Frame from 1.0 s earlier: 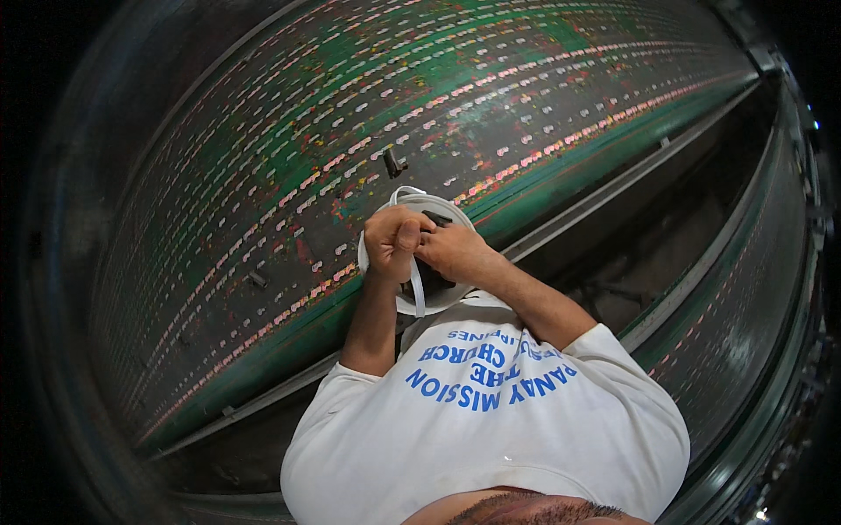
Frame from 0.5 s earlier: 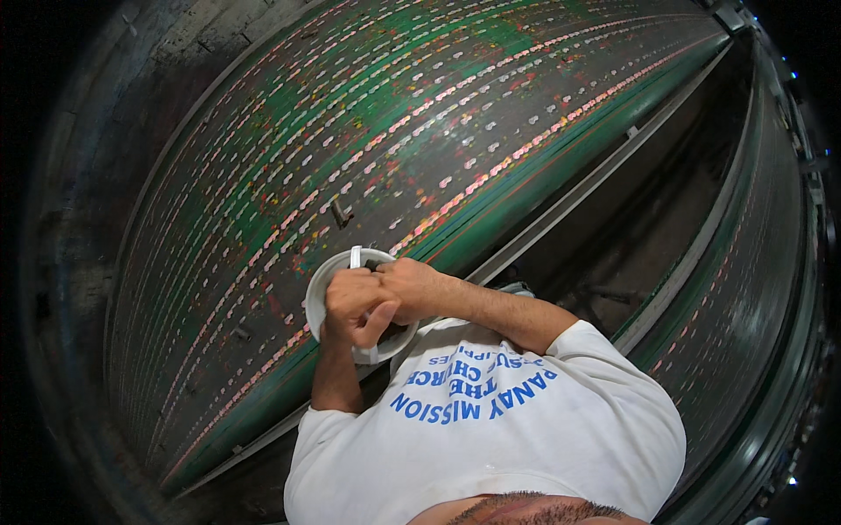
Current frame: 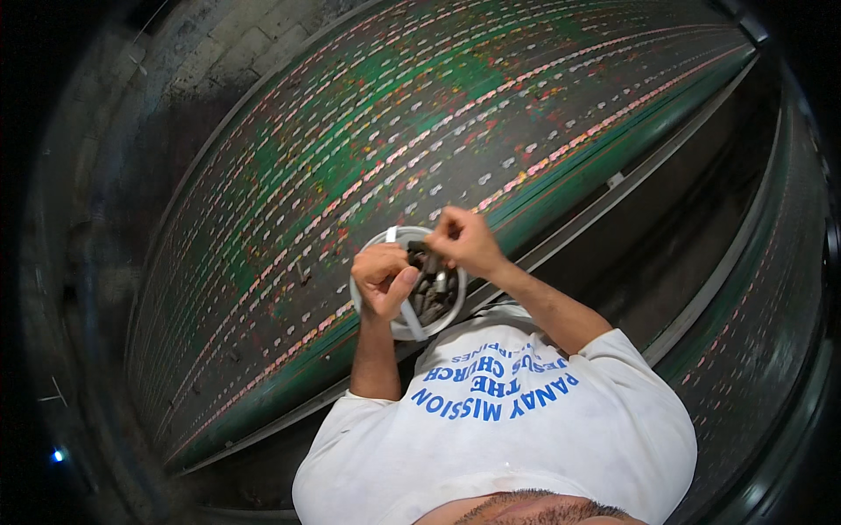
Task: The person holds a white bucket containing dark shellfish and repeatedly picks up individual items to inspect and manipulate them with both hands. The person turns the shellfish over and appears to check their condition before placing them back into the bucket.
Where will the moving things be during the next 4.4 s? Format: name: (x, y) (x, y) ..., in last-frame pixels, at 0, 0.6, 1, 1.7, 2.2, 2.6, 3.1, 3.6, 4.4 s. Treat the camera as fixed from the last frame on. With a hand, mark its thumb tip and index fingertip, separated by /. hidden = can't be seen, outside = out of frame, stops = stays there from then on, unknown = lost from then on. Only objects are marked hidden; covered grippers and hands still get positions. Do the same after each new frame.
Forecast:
white plastic bucket with handle: (410, 283) (501, 213) (500, 214) (496, 219) stops
short gray metal tube: (419, 247) (543, 194) (524, 176) (514, 181) (518, 176) stops
left hand: (412, 273)/(403, 283) (554, 223)/(529, 188) (514, 186)/(510, 168) (522, 190)/(518, 167) (511, 189)/(520, 156) (512, 188)/(518, 164) stops
right hand: (427, 239)/(444, 239) (555, 174)/(563, 175) (552, 170)/(530, 161) (531, 181)/(531, 157) (535, 178)/(537, 169) (534, 184)/(540, 176) (535, 186)/(541, 183) (536, 188)/(543, 180) (532, 192)/(541, 179)

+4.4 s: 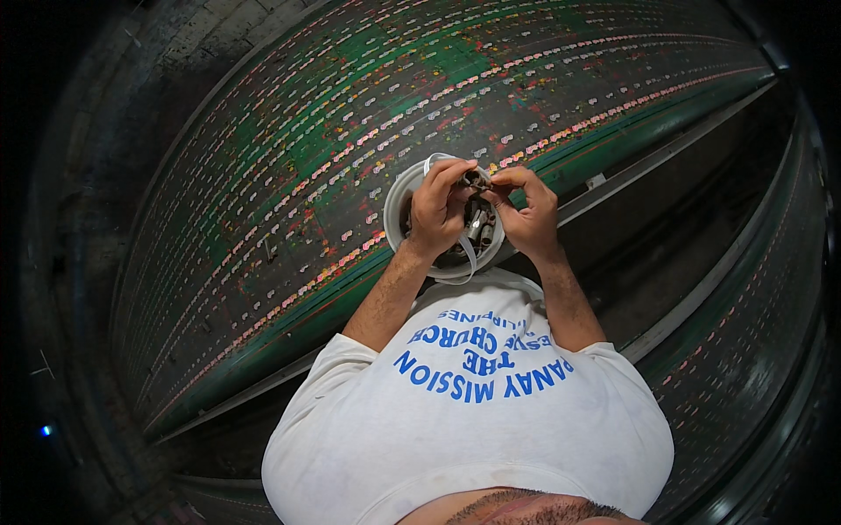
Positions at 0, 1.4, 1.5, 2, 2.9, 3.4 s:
short gray metal tube: (473, 177) (463, 172) (464, 170) (462, 162) (502, 148) (443, 147)
left hand: (463, 189)/(472, 162) (448, 181)/(439, 161) (450, 184)/(444, 167) (454, 174)/(441, 152) (450, 176)/(423, 155) (451, 177)/(440, 160)
right hand: (485, 191)/(494, 178) (484, 164)/(485, 163) (484, 155)/(489, 166) (478, 179)/(483, 154) (522, 148)/(521, 145) (460, 133)/(458, 138)

